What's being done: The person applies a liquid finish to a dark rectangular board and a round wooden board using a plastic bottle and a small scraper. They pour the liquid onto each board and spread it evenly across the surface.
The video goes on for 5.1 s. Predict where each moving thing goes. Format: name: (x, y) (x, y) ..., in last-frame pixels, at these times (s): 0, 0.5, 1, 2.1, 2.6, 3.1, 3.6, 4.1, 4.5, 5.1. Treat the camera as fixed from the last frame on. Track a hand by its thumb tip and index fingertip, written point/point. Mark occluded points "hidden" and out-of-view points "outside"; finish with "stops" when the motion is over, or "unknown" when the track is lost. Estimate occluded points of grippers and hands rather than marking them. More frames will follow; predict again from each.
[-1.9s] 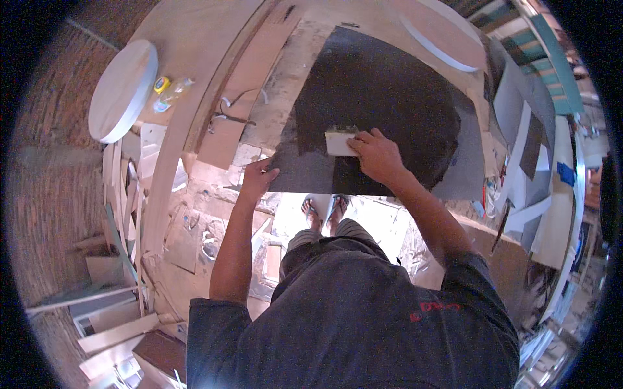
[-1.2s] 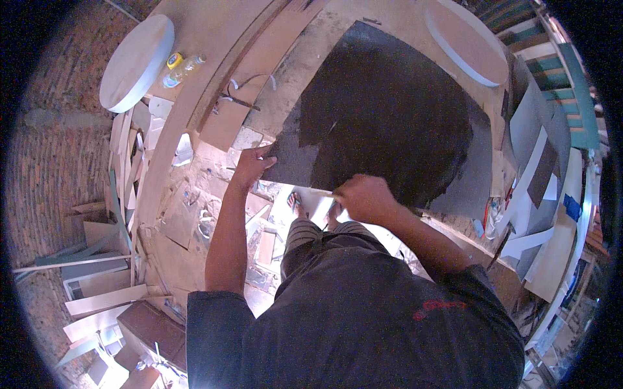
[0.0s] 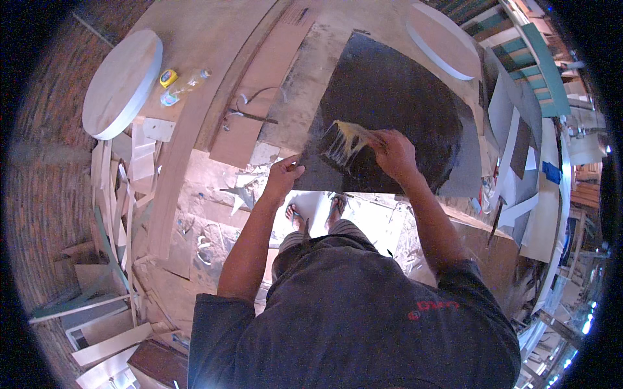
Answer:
dark rectangular laminate sheet: (389, 119) (389, 119) (389, 123) (387, 117) (389, 125) (385, 124) (383, 124) (382, 131) (384, 123) (381, 122)
small flat cream scraper: (356, 133) (353, 116) (343, 174) (355, 166) (336, 140) (348, 187) (361, 167) (418, 157) (340, 182) (393, 175)
left hand: (303, 170)/(305, 157) (303, 170)/(304, 158) (304, 170)/(306, 161) (289, 177)/(297, 174) (290, 176)/(302, 169) (289, 175)/(302, 170) (289, 175)/(301, 170) (289, 175)/(300, 171) (286, 177)/(298, 171) (283, 179)/(295, 173)
right hand: (372, 145)/(368, 139) (372, 127)/(363, 119) (364, 185)/(356, 177) (375, 163)/(360, 161) (359, 140)/(348, 137) (371, 187)/(359, 181) (382, 164)/(369, 161) (433, 150)/(418, 150) (357, 168)/(341, 173) (405, 165)/(392, 169)

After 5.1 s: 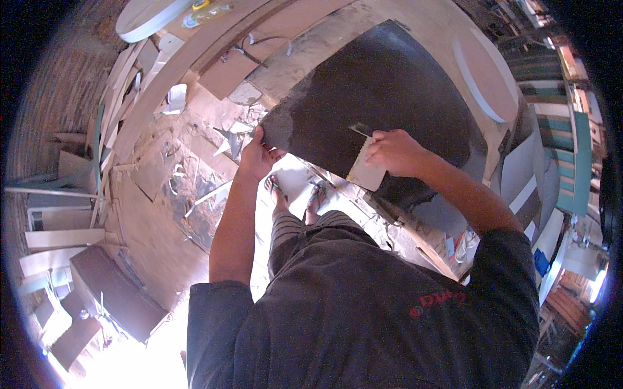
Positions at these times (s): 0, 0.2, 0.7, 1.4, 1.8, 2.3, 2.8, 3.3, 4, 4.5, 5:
dark rectangular laminate sheet: (382, 112) (381, 113) (383, 116) (383, 115) (384, 122) (395, 123) (395, 130) (394, 130) (391, 129) (394, 127) (401, 127)
small flat cream scraper: (368, 167) (386, 172) (430, 179) (377, 147) (405, 172) (381, 176) (371, 199) (432, 171) (412, 177) (396, 202) (426, 244)
right hand: (386, 162)/(370, 161) (405, 170)/(388, 166) (444, 180)/(432, 171) (399, 143)/(385, 140) (426, 181)/(416, 170) (399, 199)/(394, 187) (386, 222)/(382, 215) (436, 192)/(438, 180) (426, 200)/(421, 188) (410, 221)/(407, 213) (424, 251)/(424, 242)

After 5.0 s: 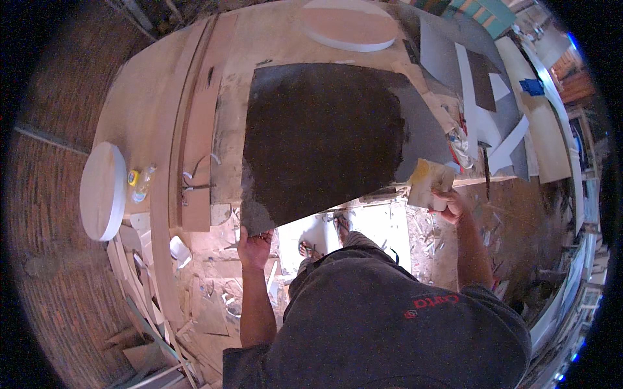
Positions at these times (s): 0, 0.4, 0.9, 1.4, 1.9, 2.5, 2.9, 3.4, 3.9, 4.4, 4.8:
dark rectangular laminate sheet: (331, 134) (336, 135) (336, 129) (325, 124) (322, 112) (330, 125) (325, 122) (327, 124) (328, 118) (329, 112) (342, 104)
small flat cream scraper: (430, 185) (433, 189) (452, 166) (408, 192) (338, 163) (439, 174) (408, 152) (407, 161) (395, 185) (398, 190) (359, 185)
left hand: (240, 227)/(251, 217) (243, 215)/(248, 205) (223, 211)/(227, 197) (201, 187)/(205, 172) (191, 160)/(199, 146) (209, 185)/(214, 172) (209, 194)/(214, 175) (207, 200)/(214, 177) unknown
right hand: (433, 191)/(428, 185) (428, 199)/(425, 187) (454, 173)/(450, 162) (418, 199)/(411, 188) (341, 171)/(336, 161) (442, 180)/(441, 179) (410, 160)/(415, 158) (411, 172)/(415, 168) (406, 193)/(409, 187) (408, 198)/(407, 191) (374, 196)/(365, 181)

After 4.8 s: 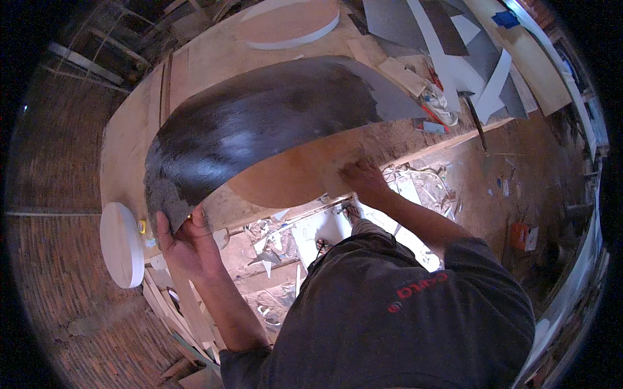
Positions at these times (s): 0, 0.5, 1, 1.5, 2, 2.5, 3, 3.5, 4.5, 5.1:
dark rectangular laminate sheet: (273, 115) (274, 111) (247, 143) (177, 174) (96, 243) (103, 266) (127, 250) (124, 247) (118, 246) (118, 246)
small flat cream scraper: (339, 177) (430, 135) (438, 93) (393, 32) (126, 131) (96, 178) (142, 176) (329, 114) (278, 115) (315, 193)
left hand: (156, 219)/(160, 194) (154, 223)/(158, 196) (162, 245)/(159, 212) (132, 316)/(117, 288) (129, 352)/(119, 342) (138, 348)/(133, 340) (159, 320)/(159, 314) (151, 322)/(151, 322) (265, 202)/(242, 177) (268, 198)/(243, 171)
right hand: (357, 183)/(344, 171) (439, 141)/(415, 134) (437, 108)/(427, 102) (390, 44)/(380, 40) (133, 132)/(131, 132) (99, 177)/(100, 177) (147, 172)/(148, 171) (333, 122)/(338, 112) (295, 120)/(288, 119) (332, 188)/(321, 189)

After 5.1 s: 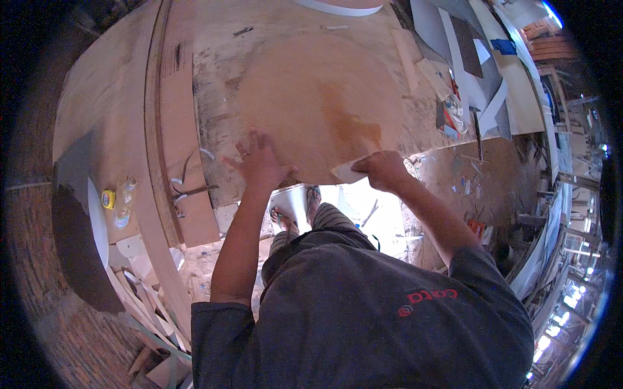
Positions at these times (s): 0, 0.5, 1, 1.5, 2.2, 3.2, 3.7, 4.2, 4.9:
small flat cream scraper: (349, 171) (344, 90) (329, 96) (402, 136) (345, 88) (367, 93) (391, 133) (373, 88) (385, 84)
left hand: (292, 169)/(263, 133) (287, 168)/(259, 135) (281, 171)/(257, 136) (285, 167)/(259, 133) (285, 172)/(252, 139) (302, 170)/(269, 148) (301, 170)/(265, 147) stops
right hand: (369, 170)/(355, 168) (361, 102)/(350, 90) (357, 98)/(344, 95) (402, 140)/(394, 134) (368, 88)/(355, 87) (384, 86)/(370, 84) (408, 122)/(398, 124) (390, 79)/(377, 78) (402, 85)/(390, 83)

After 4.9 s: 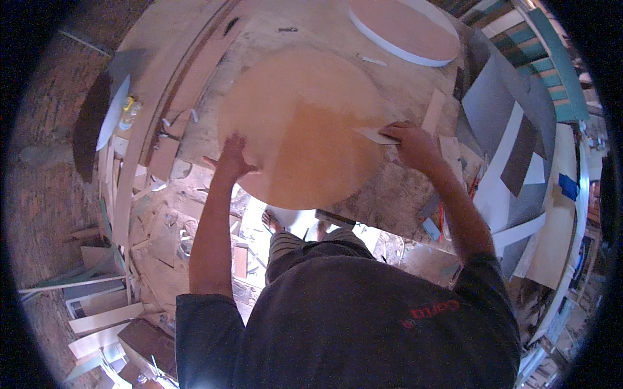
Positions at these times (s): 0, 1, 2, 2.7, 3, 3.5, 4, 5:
small flat cream scraper: (376, 136) (424, 229) (416, 246) (439, 257) (439, 267) (439, 266) stops
clear plastic bottle of yellow liquid: (130, 114) (131, 119) (123, 91) (261, 102) (280, 95) (273, 91) stops
left hand: (256, 172)/(242, 137) (133, 134)/(125, 120) (125, 110)/(119, 98) (214, 97)/(245, 70) (236, 80)/(265, 61) (243, 65)/(260, 58) (238, 66)/(260, 58) (241, 62)/(267, 54)
right hand: (395, 145)/(383, 137) (421, 240)/(430, 241) (411, 253)/(418, 253) (435, 264)/(440, 262) (435, 273)/(438, 270) stops

